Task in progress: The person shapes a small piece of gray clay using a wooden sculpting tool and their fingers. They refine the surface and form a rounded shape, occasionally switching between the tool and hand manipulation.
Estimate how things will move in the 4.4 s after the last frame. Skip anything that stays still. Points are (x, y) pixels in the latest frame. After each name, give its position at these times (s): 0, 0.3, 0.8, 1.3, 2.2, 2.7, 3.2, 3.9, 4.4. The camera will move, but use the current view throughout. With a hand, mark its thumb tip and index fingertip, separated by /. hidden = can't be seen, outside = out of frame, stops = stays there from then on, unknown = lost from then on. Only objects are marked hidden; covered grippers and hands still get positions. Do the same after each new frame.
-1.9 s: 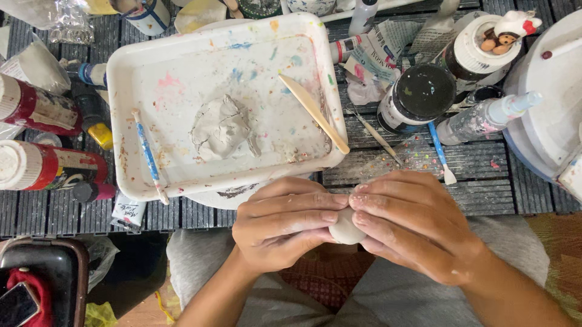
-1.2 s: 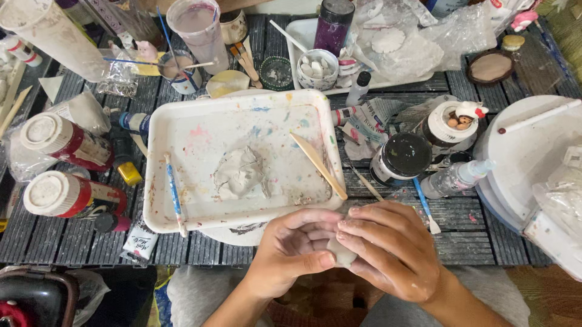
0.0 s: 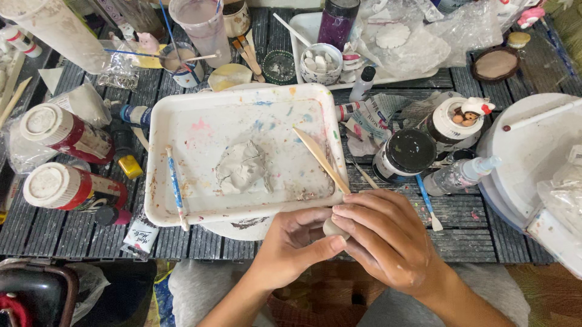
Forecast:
small gray clay figure: (335, 230) (339, 239) (341, 248) (340, 248) (336, 254) (336, 258) (336, 276) (339, 309) (350, 313)
left hand: (338, 240)/(347, 216) (331, 242)/(347, 229) (331, 247)/(353, 238) (315, 240)/(354, 241) (318, 262)/(352, 242) (326, 267)/(332, 239) (327, 294)/(334, 255) (330, 313)/(343, 286) (348, 312)/(351, 297)
right hand: (337, 243)/(338, 217) (331, 246)/(338, 221) (337, 253)/(339, 229) (333, 261)/(344, 224) (340, 262)/(363, 235) (356, 280)/(358, 252) (359, 291)/(356, 267) outside/(365, 300) outside/(364, 288)

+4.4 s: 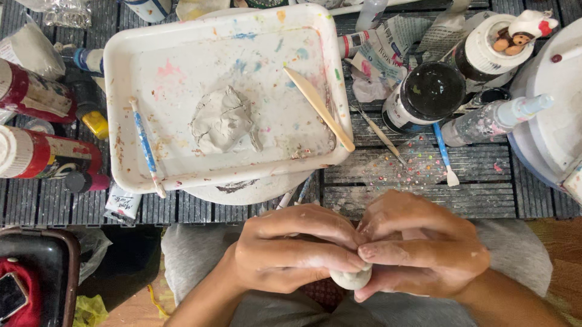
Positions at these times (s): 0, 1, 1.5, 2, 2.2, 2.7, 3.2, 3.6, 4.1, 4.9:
small gray clay figure: (351, 275) (362, 264) (358, 253) (358, 234) (361, 238) (383, 237) (360, 214) (366, 248) (360, 238) (360, 230)
left hand: (349, 274)/(353, 260) (357, 276)/(360, 245) (356, 258)/(347, 230) (340, 238)/(348, 214) (341, 245)/(351, 222) (334, 246)/(338, 172) (350, 234)/(348, 199) (357, 256)/(354, 232) (355, 251)/(354, 223) (357, 244)/(349, 218)
right hand: (361, 300)/(368, 251) (384, 284)/(384, 247) (385, 282)/(376, 228) (367, 247)/(368, 204) (363, 258)/(369, 213) (405, 267)/(406, 223) (376, 258)/(381, 199) (361, 244)/(379, 227) (367, 236)/(374, 212) (372, 233)/(375, 210)

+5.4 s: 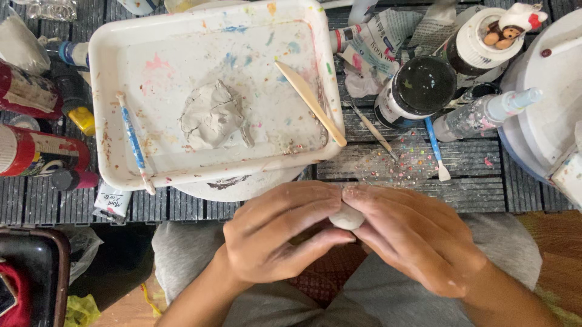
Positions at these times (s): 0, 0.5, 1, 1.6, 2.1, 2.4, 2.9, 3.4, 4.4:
small gray clay figure: (346, 216) (352, 221) (342, 225) (345, 224) (345, 220) (348, 239) (343, 214) (340, 210) (341, 220)
left hand: (349, 237)/(334, 199) (349, 238)/(351, 215) (338, 252)/(347, 186) (320, 226)/(341, 183) (324, 214)/(347, 174) (330, 227)/(357, 181) (323, 211)/(353, 176) (317, 207)/(351, 168) (326, 227)/(346, 196)
right hand: (348, 222)/(368, 197) (354, 223)/(382, 222) (348, 237)/(390, 234) (342, 236)/(348, 202) (343, 234)/(346, 195) (338, 249)/(350, 216) (331, 238)/(346, 193) (340, 218)/(349, 193) (341, 252)/(333, 203)

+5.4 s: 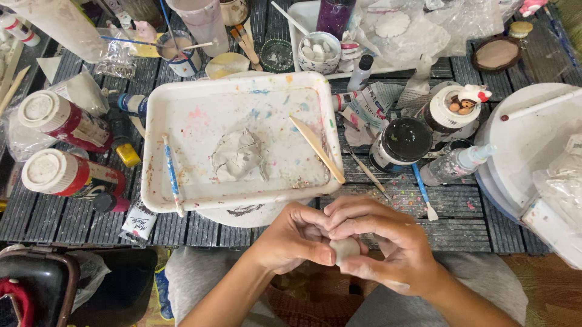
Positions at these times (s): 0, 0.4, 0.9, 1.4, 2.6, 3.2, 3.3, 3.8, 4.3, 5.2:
small gray clay figure: (345, 250) (344, 244) (341, 215) (341, 227) (344, 231) (346, 224) (354, 226) (360, 244) (354, 242) (352, 252)
left hand: (333, 257)/(346, 234) (330, 254)/(342, 228) (318, 212)/(351, 199) (338, 242)/(346, 213) (351, 246)/(338, 221) (357, 236)/(341, 205) (359, 250)/(343, 203) (344, 258)/(355, 227) (343, 257)/(349, 222) (341, 262)/(354, 233)
right hand: (340, 268)/(336, 238) (341, 261)/(336, 236) (326, 248)/(356, 198) (340, 243)/(343, 209) (339, 238)/(349, 220) (344, 232)/(350, 210) (344, 250)/(353, 210) (352, 265)/(352, 225) (355, 258)/(353, 227) (367, 267)/(360, 240)

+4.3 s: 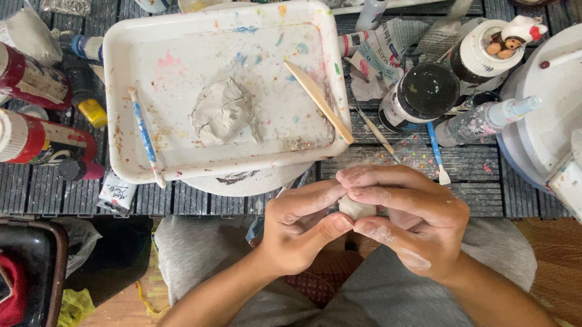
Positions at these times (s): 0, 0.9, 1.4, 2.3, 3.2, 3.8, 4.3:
small gray clay figure: (357, 208) (354, 217) (360, 224) (358, 226) (365, 233) (358, 217) (359, 207)
left hand: (344, 223)/(351, 186) (342, 227)/(357, 197) (352, 235)/(364, 212) (345, 238)/(362, 206) (336, 235)/(352, 196) (339, 212)/(355, 182) (340, 197)/(357, 170)
right hand: (357, 224)/(357, 192) (370, 233)/(364, 206) (362, 250)/(360, 207) (354, 242)/(366, 208) (371, 265)/(378, 206) (369, 231)/(356, 191) (372, 233)/(351, 189)

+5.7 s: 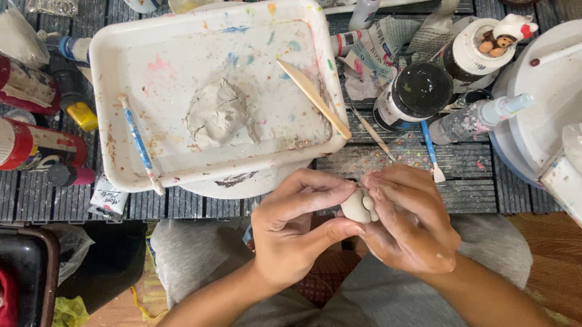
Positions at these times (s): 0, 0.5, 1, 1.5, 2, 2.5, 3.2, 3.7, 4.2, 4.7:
small gray clay figure: (360, 206) (363, 208) (352, 197) (350, 200) (357, 200) (350, 206) (351, 204) (351, 204) (355, 225) (342, 194)
left hand: (355, 229)/(349, 189) (360, 232)/(349, 194) (356, 232)/(357, 190) (355, 223)/(352, 189) (352, 228)/(347, 199) (339, 219)/(356, 184) (346, 215)/(359, 184) (346, 219)/(360, 186) (352, 249)/(364, 207) (338, 217)/(347, 169)
right hand: (348, 213)/(372, 192) (353, 213)/(372, 194) (383, 213)/(356, 189) (371, 203)/(353, 185) (376, 210)/(358, 185) (367, 217)/(356, 189) (364, 220)/(360, 190) (364, 221)/(361, 194) (375, 238)/(360, 203) (353, 232)/(368, 180)

